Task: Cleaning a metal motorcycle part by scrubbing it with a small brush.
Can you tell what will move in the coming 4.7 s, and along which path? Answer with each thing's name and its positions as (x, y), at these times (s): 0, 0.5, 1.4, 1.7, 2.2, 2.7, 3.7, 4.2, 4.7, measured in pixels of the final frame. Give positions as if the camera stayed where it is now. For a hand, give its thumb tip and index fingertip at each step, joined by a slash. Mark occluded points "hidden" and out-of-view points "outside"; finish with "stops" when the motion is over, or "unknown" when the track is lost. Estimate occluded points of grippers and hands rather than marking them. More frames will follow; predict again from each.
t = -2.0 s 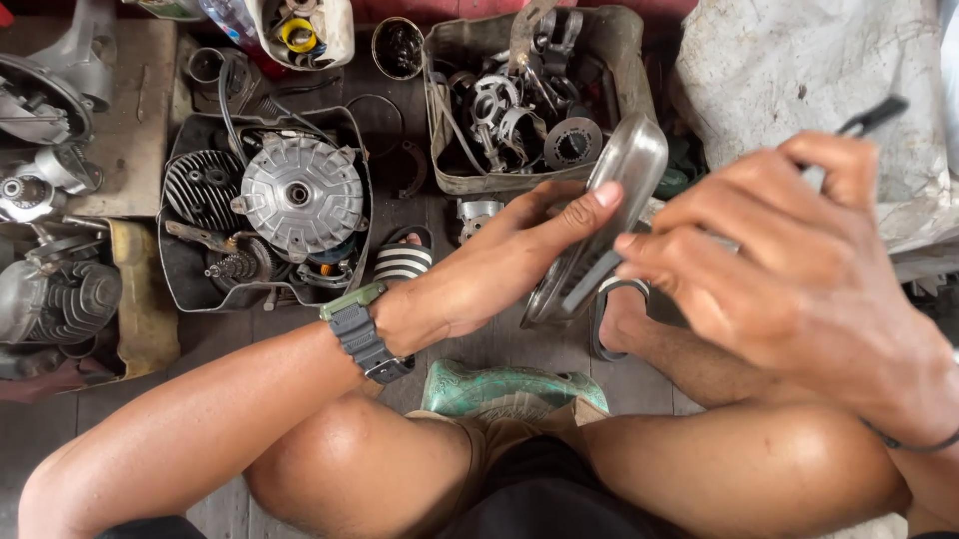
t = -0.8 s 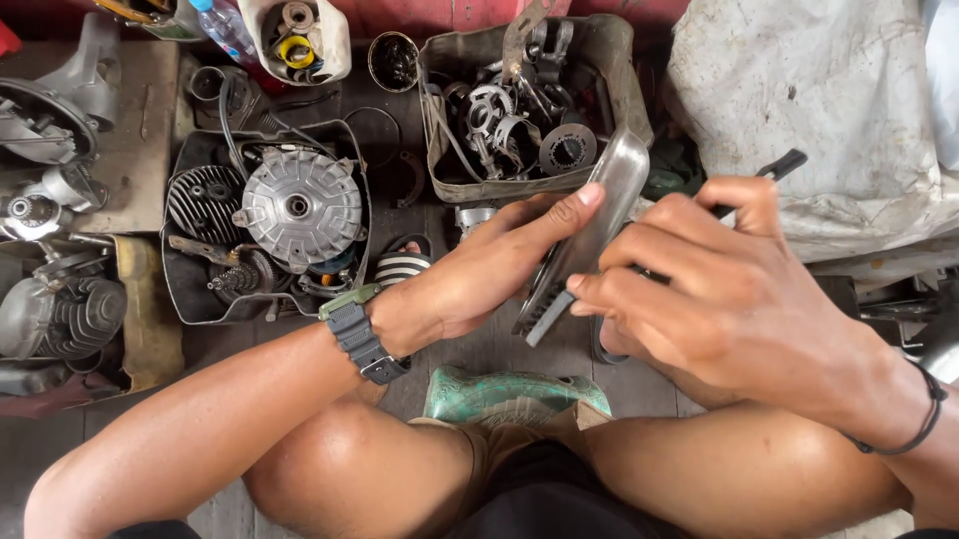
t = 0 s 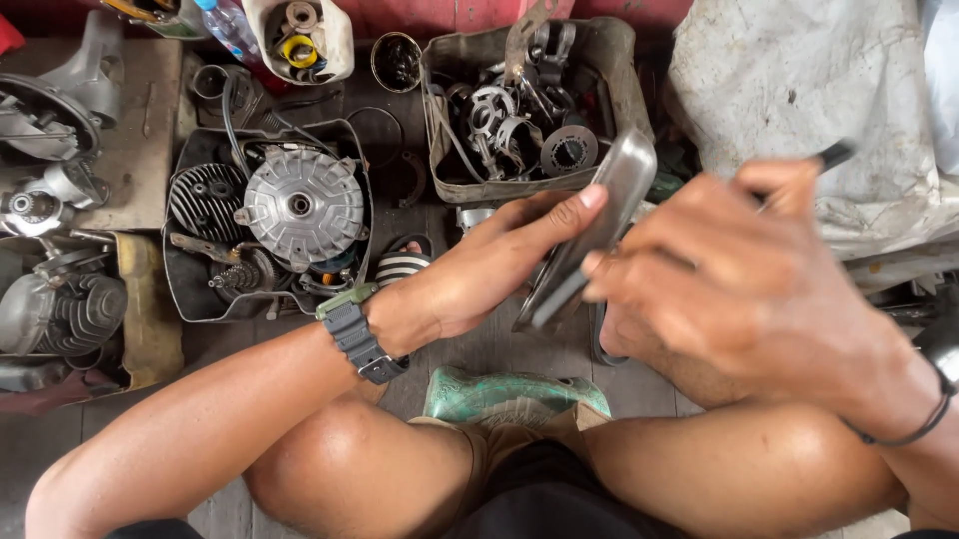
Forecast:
small black brush: (692, 234) (736, 212) (701, 259) (700, 259) (724, 235) (689, 259) (692, 268) (721, 246) (695, 265)
left hand: (595, 192)/(628, 207) (595, 185)/(614, 199) (606, 213)/(615, 205) (610, 216)/(609, 205) (606, 210)/(613, 204) (605, 208)/(618, 210) (604, 199)/(621, 192) (601, 184)/(637, 217) (589, 175)/(618, 232)
right hand: (593, 269)/(612, 285) (604, 237)/(639, 246) (584, 297)/(632, 313) (586, 310)/(612, 303) (628, 244)/(639, 283) (588, 302)/(607, 300) (596, 298)/(604, 309) (606, 284)/(622, 285) (646, 264)/(593, 301)

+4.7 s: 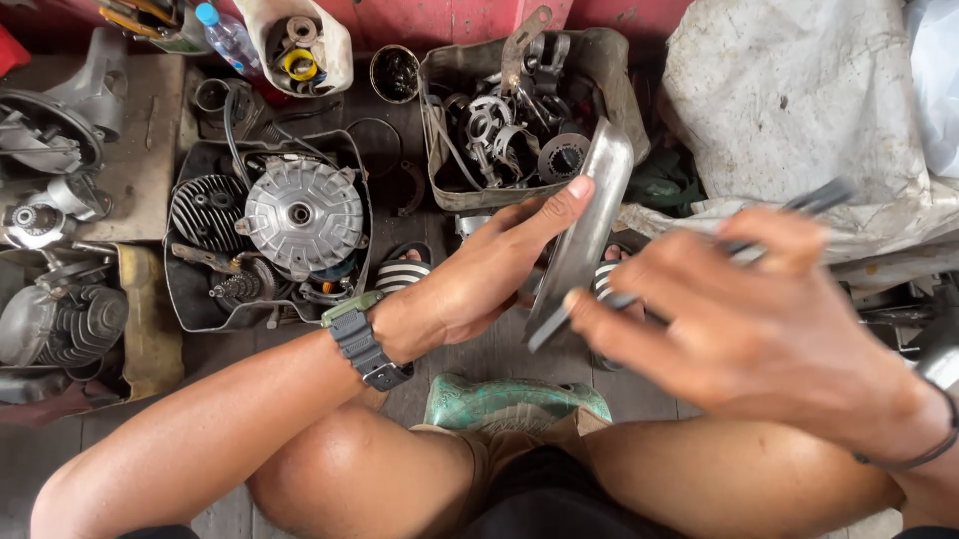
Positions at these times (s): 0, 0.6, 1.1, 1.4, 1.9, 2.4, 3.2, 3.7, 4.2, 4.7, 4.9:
shiny metal cover: (584, 229) (593, 241) (599, 246) (596, 250) (601, 225) (605, 230) (591, 219) (584, 206) stops
small black brush: (688, 266) (718, 221) (708, 241) (728, 220) (746, 208) (739, 219) (762, 200) (735, 230) (701, 256) (717, 235) (734, 213)
left hand: (583, 180)/(613, 236) (600, 202)/(627, 226) (603, 217)/(620, 219) (603, 218)/(627, 232) (622, 319)/(582, 209) (588, 319)/(586, 207) (587, 306)/(567, 196) (584, 294)/(571, 182) (579, 291)/(557, 180) stops
right hand: (641, 267)/(589, 304) (638, 244)/(625, 264) (607, 304)/(617, 283) (653, 238)/(633, 266) (640, 234)/(647, 230) (647, 234)/(638, 256) (667, 200)/(703, 208) (628, 250)/(655, 214) (617, 264)/(642, 248) (622, 246)/(677, 258) (645, 215)/(669, 205)

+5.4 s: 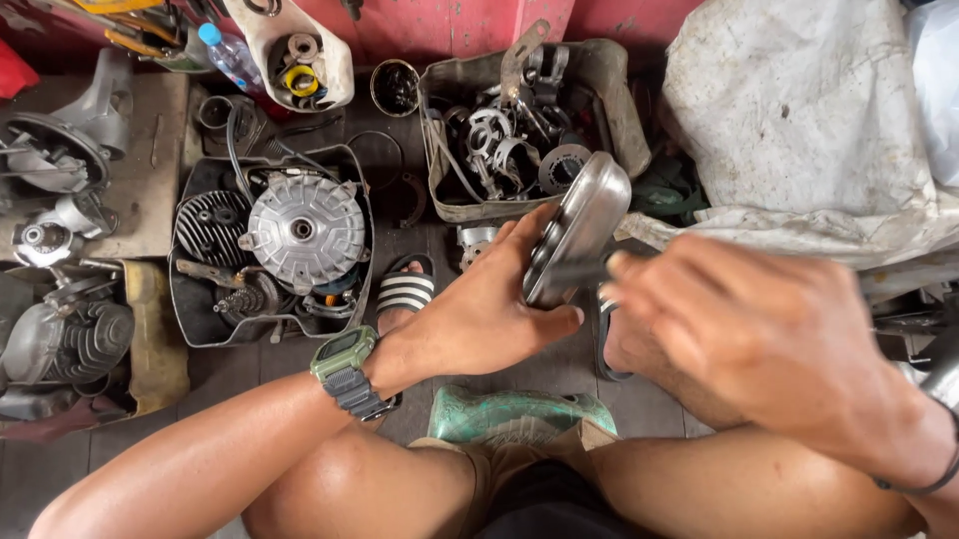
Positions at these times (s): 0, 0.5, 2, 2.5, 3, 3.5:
shiny metal cover: (577, 229) (577, 228) (559, 149) (624, 214) (585, 188) (566, 166)
small black brush: (704, 281) (697, 294) (707, 115) (781, 119) (709, 126) (753, 198)
left hand: (575, 319)/(555, 206) (577, 315)/(582, 222) (549, 185)/(544, 127) (569, 328)/(558, 161) (583, 304)/(524, 218) (567, 279)/(498, 152)
right hand: (608, 297)/(650, 292) (599, 305)/(617, 281) (636, 228)/(673, 98) (705, 283)/(709, 107) (664, 217)/(694, 87) (647, 231)/(702, 182)

